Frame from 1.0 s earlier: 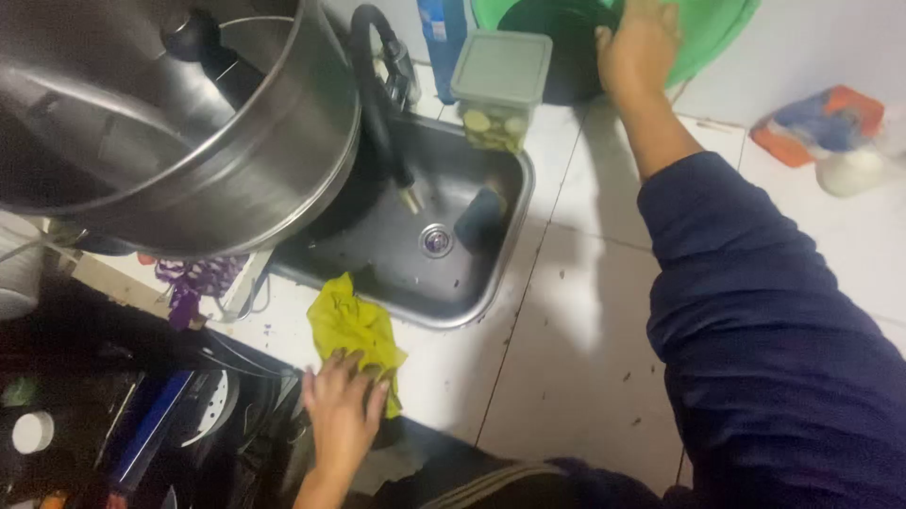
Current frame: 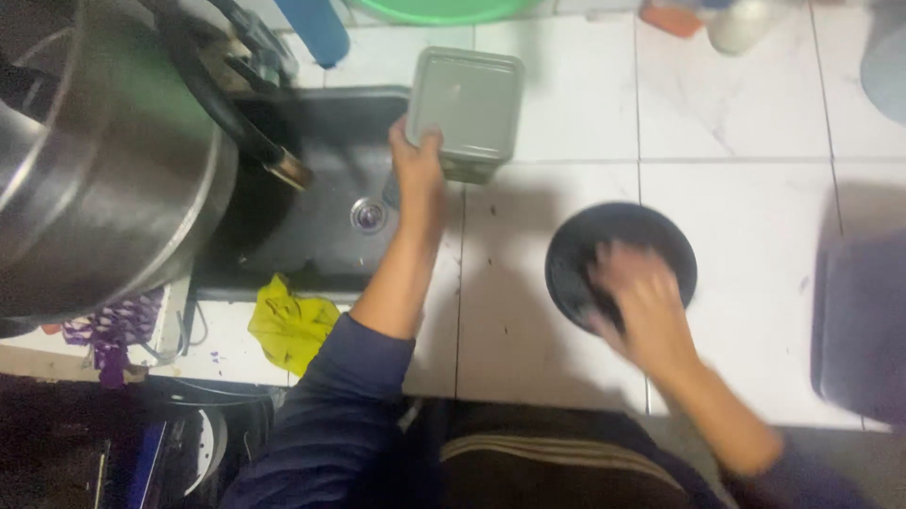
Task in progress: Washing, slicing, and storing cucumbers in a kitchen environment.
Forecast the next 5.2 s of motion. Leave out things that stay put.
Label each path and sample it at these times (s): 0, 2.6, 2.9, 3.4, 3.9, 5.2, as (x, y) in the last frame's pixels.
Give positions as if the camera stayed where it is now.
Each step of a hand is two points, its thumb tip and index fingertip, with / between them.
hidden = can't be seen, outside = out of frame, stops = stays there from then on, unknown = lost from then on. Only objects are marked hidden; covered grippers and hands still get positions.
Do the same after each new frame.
yellow cleaning cloth: (293, 328) (293, 328) (293, 328) (293, 328) (293, 328) (333, 328)
round black plate: (620, 269) (643, 286) stops
clear plastic container of cucumber slices: (464, 124) (535, 217) (540, 217) (532, 218) (532, 212) (567, 213)
square gray lid: (466, 102) (538, 201) (542, 199) (561, 193) (672, 176) (700, 175)
right hand: (586, 313)/(597, 271) (498, 262)/(510, 204) (488, 248)/(503, 196) (547, 211)/(556, 187) (755, 148)/(727, 141) unknown

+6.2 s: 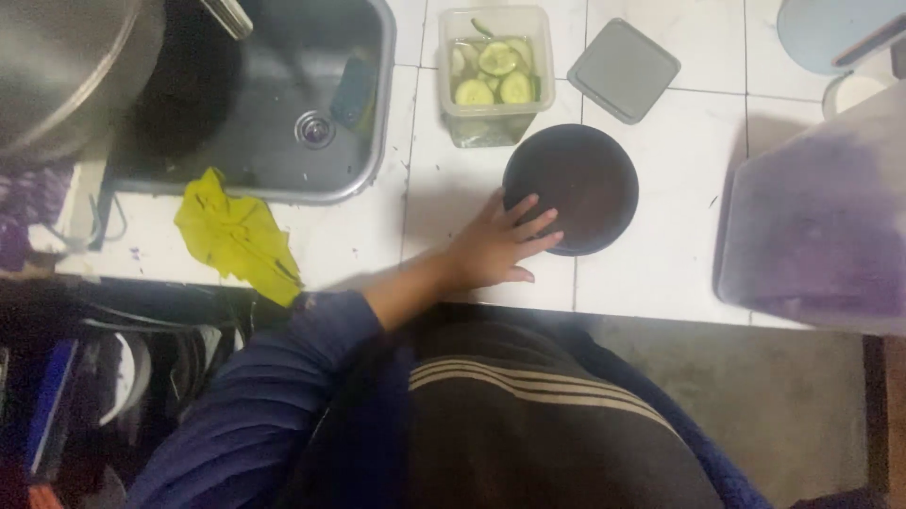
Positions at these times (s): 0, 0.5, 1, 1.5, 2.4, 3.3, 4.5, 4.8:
whole green cucumber: hidden (460, 196) (361, 215) (353, 160) (372, 111) (369, 102) (342, 94) (366, 123)
black flexible faucet spout: hidden hidden (284, 0) outside stops
left hand: (526, 286)/(557, 236) (414, 213)/(404, 157) (339, 191)/(356, 178) (324, 136)/(350, 130) (371, 80)/(389, 90) (359, 95)/(386, 107) (294, 111)/(326, 104) (315, 86)/(327, 79)
right hand: (826, 302)/(868, 239) (451, 253)/(478, 218) outside outside (410, 142)/(403, 152) (383, 145)/(397, 95) (350, 28)/(368, 46) (370, 155)/(377, 113)

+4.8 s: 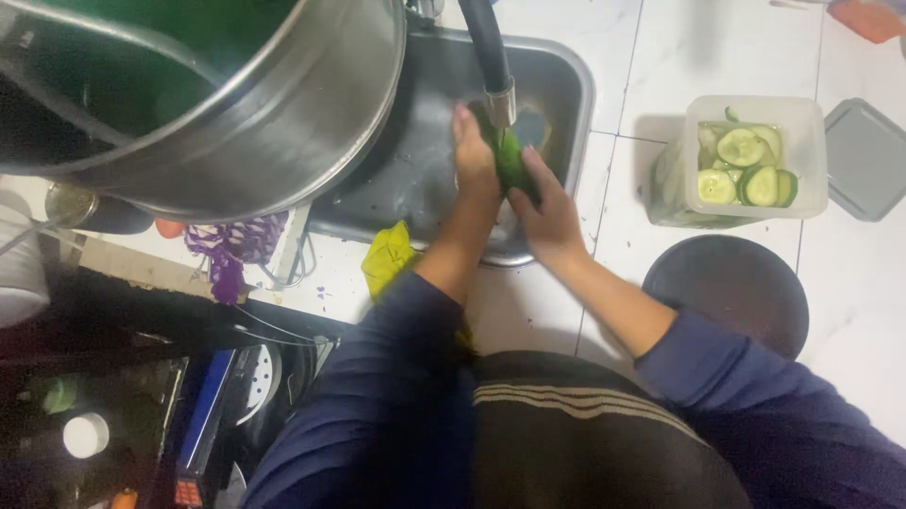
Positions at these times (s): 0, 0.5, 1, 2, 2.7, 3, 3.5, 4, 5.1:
whole green cucumber: (507, 156) (525, 193) (510, 189) (509, 179) (509, 160) (519, 154) (501, 144) (477, 133) (483, 131)
left hand: (457, 113)/(464, 105) (506, 165)/(530, 152) (491, 145)/(515, 150) (467, 110)/(487, 112) (482, 118)/(483, 117) (525, 148)/(499, 117) (491, 132)/(501, 126) (481, 144)/(465, 123) (474, 140)/(502, 139)
right hand: (516, 193)/(529, 150) (498, 94)/(514, 73) (494, 149)/(509, 105) (525, 191)/(517, 197) (553, 213)/(526, 159) (551, 214)/(542, 155) (529, 191)/(536, 144) (524, 178)/(520, 157) (511, 200)/(510, 156)

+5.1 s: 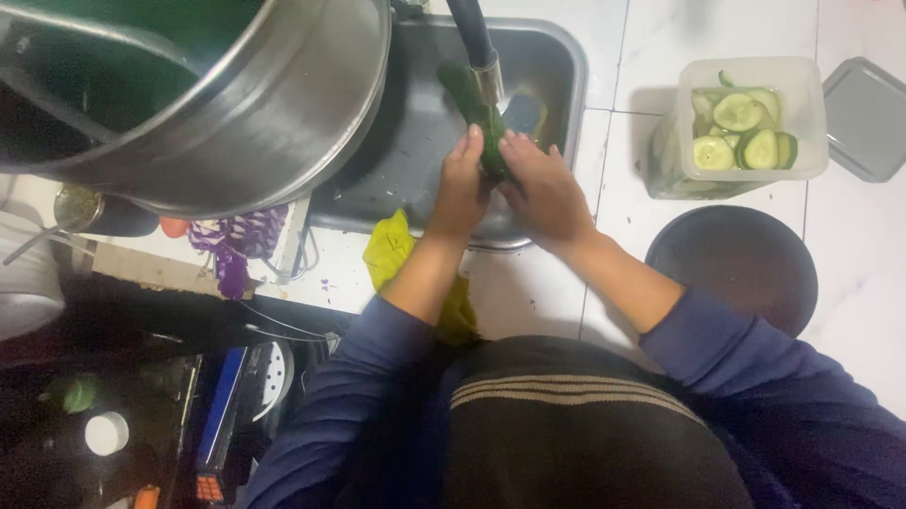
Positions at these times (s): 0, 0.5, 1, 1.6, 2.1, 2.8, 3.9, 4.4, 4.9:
whole green cucumber: (478, 120) (505, 134) (503, 147) (462, 139) (491, 134) (481, 151) (502, 142) (526, 164) (529, 172)
left hand: (470, 130)/(499, 127) (470, 134)/(510, 137) (496, 137)/(499, 113) (416, 73)/(416, 57) (479, 133)/(485, 113) (482, 156)/(487, 143) (473, 162)/(481, 144) outside outside
right hand: (510, 188)/(506, 143) (506, 87)/(539, 57) (520, 143)/(504, 148) (492, 161)/(475, 173) (502, 159)/(511, 133) (471, 157)/(479, 108) (510, 124)/(506, 122) (518, 186)/(538, 141) (520, 193)/(529, 142)

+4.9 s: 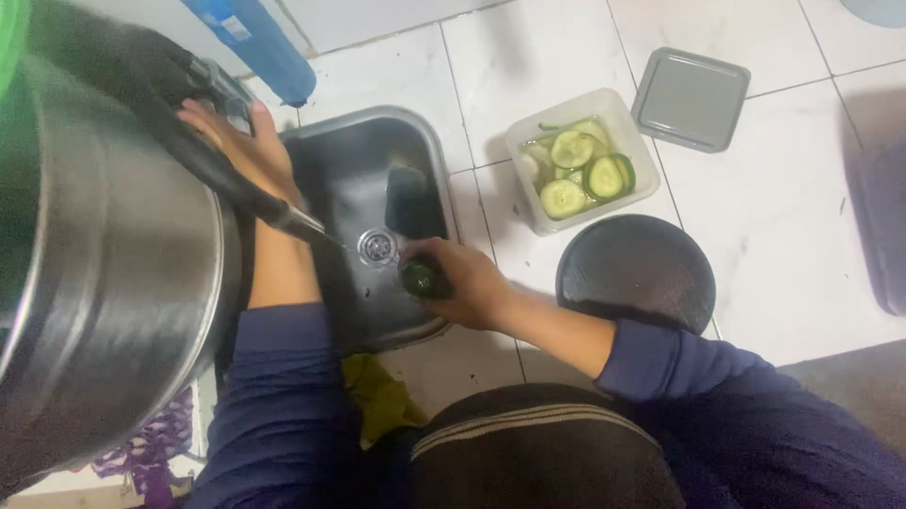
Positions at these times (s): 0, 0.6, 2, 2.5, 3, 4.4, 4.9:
whole green cucumber: (425, 277) (417, 301) (422, 314) (416, 308) (394, 299) (488, 268) (509, 249)
left hand: (249, 103)/(180, 105) (343, 287)/(311, 251) outside unknown
right hand: (425, 299)/(414, 250) (416, 325)/(398, 267) (429, 337)/(412, 299) (425, 326)/(403, 288) (395, 326)/(371, 278) (487, 297)/(483, 242) (509, 276)/(516, 216)

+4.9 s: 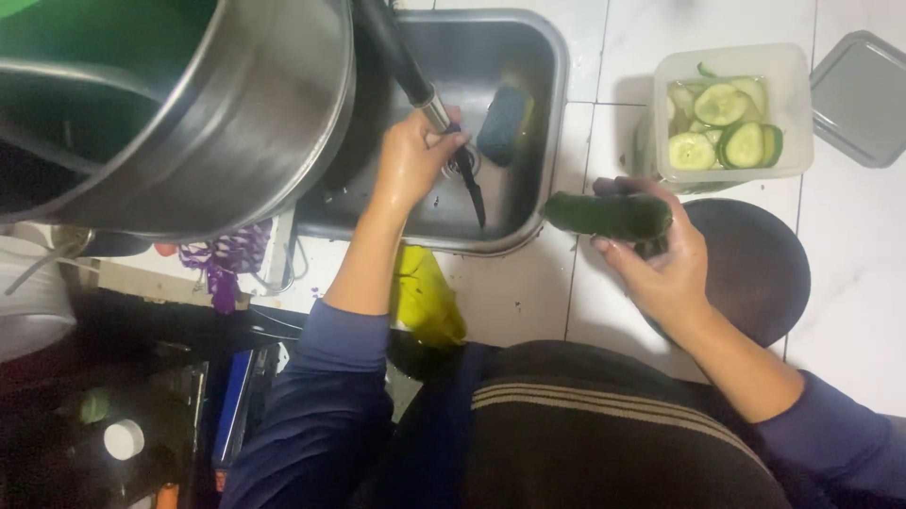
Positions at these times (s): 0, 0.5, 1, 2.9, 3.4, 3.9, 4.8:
whole green cucumber: (607, 215) (554, 99) hidden hidden hidden (456, 62) (482, 55)
small dark knife: (466, 173) (457, 173) (462, 215) (417, 219) (419, 203) (465, 108) (471, 181)
black flexible faucet spout: (394, 49) (394, 49) (394, 49) (394, 49) (451, 60) (500, 69) (459, 60)
left hand: (462, 140)/(453, 117) (450, 153)/(447, 145) (460, 208)/(461, 195) (414, 221)/(412, 209) (421, 196)/(417, 186) (418, 63)/(417, 63) (480, 178)/(480, 172)
right hand: (597, 243)/(626, 183) (523, 112)/(546, 67) (385, 79)/(379, 51) unknown

